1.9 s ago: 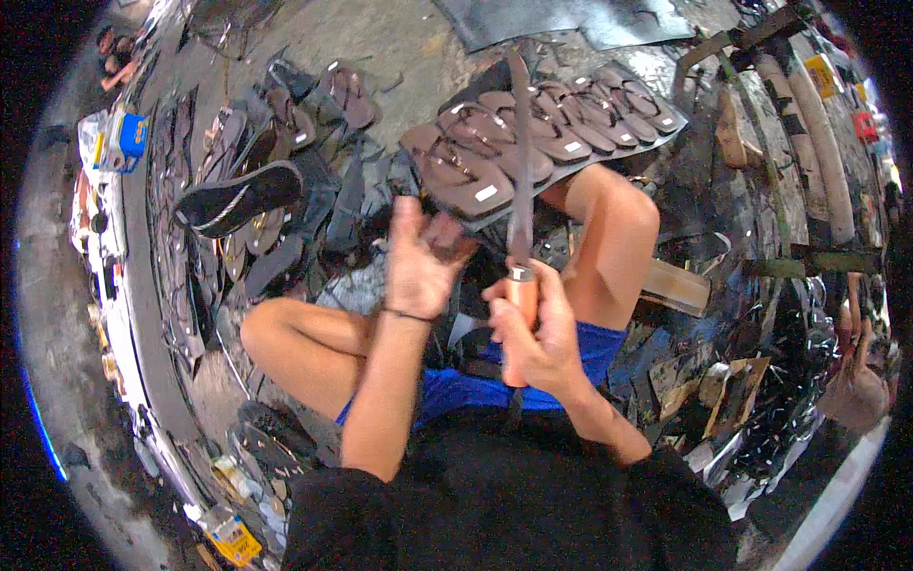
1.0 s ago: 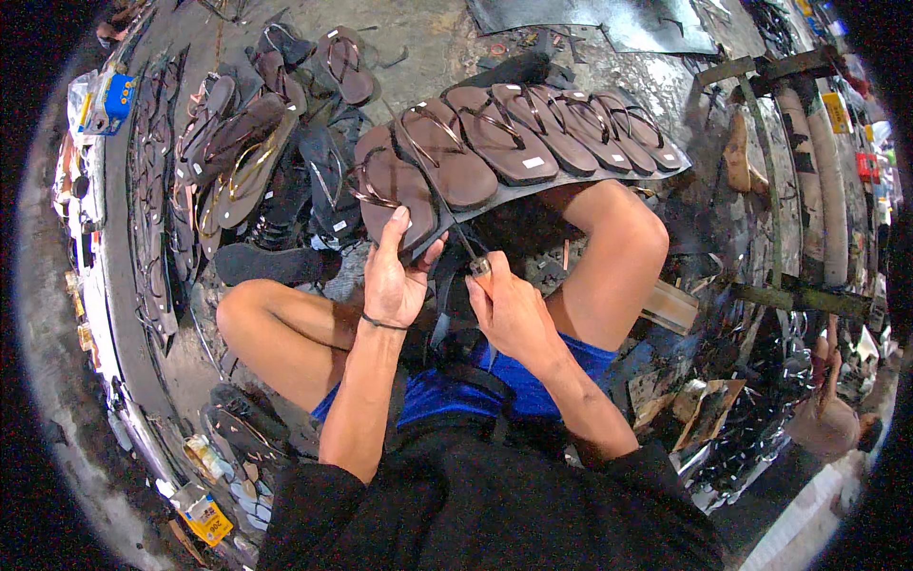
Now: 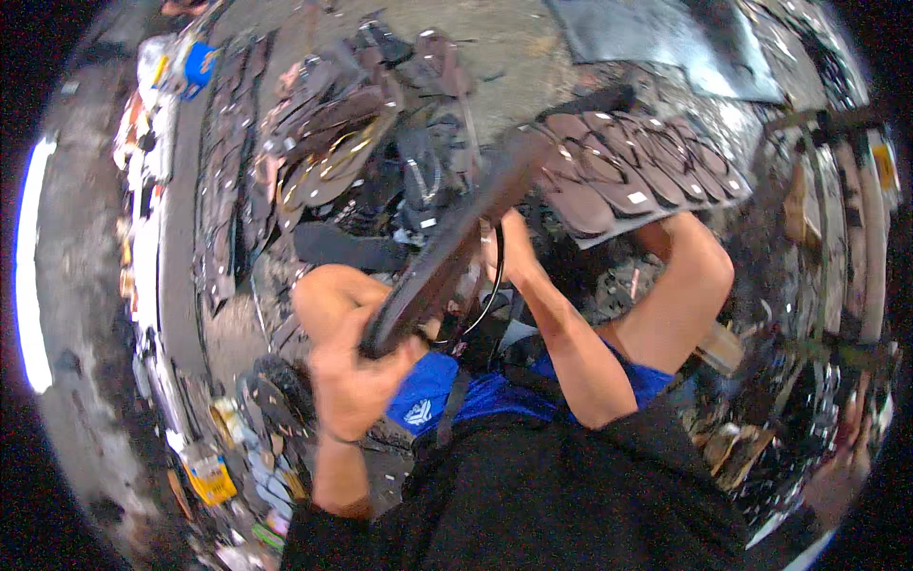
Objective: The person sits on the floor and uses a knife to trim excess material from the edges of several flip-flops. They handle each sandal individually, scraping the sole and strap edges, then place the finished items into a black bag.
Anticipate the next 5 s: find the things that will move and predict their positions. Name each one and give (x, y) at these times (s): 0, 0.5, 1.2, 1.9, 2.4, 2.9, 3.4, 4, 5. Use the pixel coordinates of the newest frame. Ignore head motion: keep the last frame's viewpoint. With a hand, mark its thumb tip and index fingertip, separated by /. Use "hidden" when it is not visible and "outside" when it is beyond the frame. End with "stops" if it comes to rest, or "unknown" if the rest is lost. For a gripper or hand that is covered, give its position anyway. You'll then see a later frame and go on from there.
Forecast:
long knife with wooden handle: (476, 178) (450, 396) (383, 294) (436, 416) (347, 393) (561, 271) (467, 359) (385, 334) (362, 279)
brown flip-flop: (456, 243) (377, 406) (396, 419) (398, 456) (444, 469) (317, 284) (388, 321) (360, 328) (376, 333)
left hand: (412, 347)/(378, 298) (297, 349)/(322, 333) (330, 369)/(343, 330) (389, 427)/(392, 386) (459, 466)/(460, 396) (352, 297)/(338, 268) (405, 354)/(419, 330) (366, 373)/(390, 352) (371, 375)/(399, 366)
right hand: (478, 202)/(475, 191) (511, 430)/(507, 405) (444, 338)/(436, 314) (535, 446)/(531, 417) (446, 412)/(430, 375) (563, 334)/(565, 302) (531, 409)/(532, 384) (456, 384)/(452, 356) (416, 310)/(410, 286)

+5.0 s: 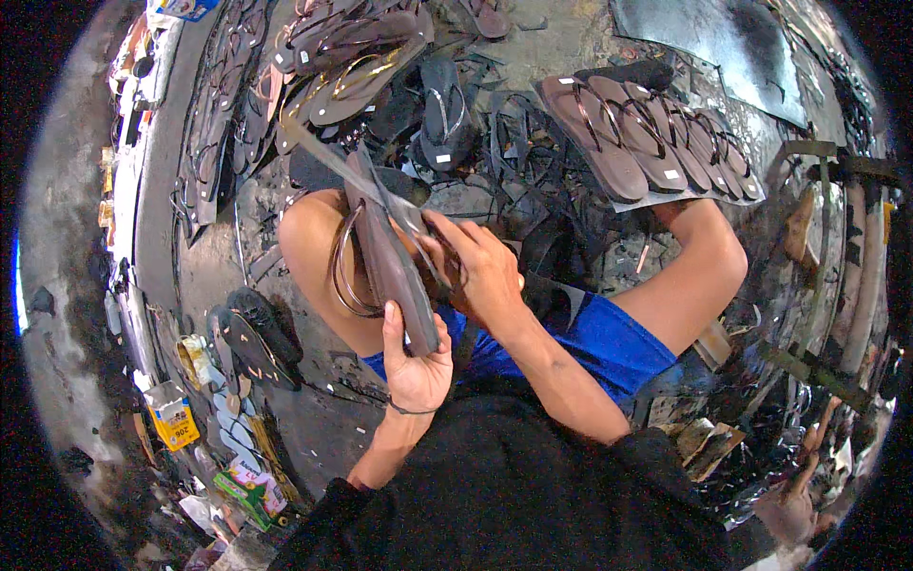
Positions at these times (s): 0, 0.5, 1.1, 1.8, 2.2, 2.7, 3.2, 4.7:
long knife with wooden handle: (382, 197) (422, 150) (422, 310) (366, 300) (430, 201) (501, 326) (467, 338) (682, 308)
brown flip-flop: (388, 260) (447, 332) (397, 375) (423, 383) (400, 276) (416, 277) (401, 290) hidden
left hand: (374, 307)/(409, 302) (414, 321)/(426, 287) (345, 293)/(365, 267) (472, 355)/(456, 291) (362, 295)/(420, 255) (418, 275)/(445, 259) (380, 301)/(423, 298) (470, 87)/(471, 84)
right hand: (436, 241)/(436, 214) (443, 260)/(448, 247) (518, 362)/(523, 325) (482, 307)/(441, 266) (524, 311)/(508, 256) (549, 379)/(559, 352) (526, 391)/(531, 361) (656, 336)/(647, 334)

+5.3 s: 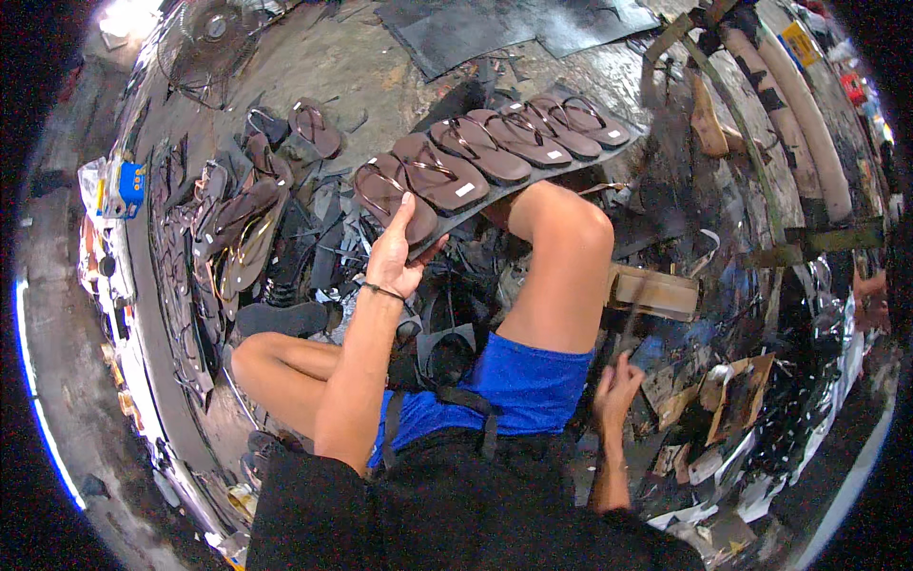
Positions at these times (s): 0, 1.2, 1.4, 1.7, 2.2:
long knife with wooden handle: (626, 331) (455, 278) (434, 247) (406, 207) (343, 110)
brown flip-flop: (392, 200) (368, 245) (373, 244) (369, 251) (340, 288)
rubber sheet with a row of brown flip-flops: (492, 154) (458, 181) (453, 180) (441, 177) (443, 163)
left hand: (406, 196)/(419, 197) (381, 252)/(406, 255) (386, 254)/(412, 255) (383, 259)/(410, 262) (365, 323)/(363, 307)
right hand: (615, 368)/(629, 349) (443, 307)/(451, 295) (443, 295)/(448, 288) (425, 252)/(429, 255) (340, 147)/(330, 172)

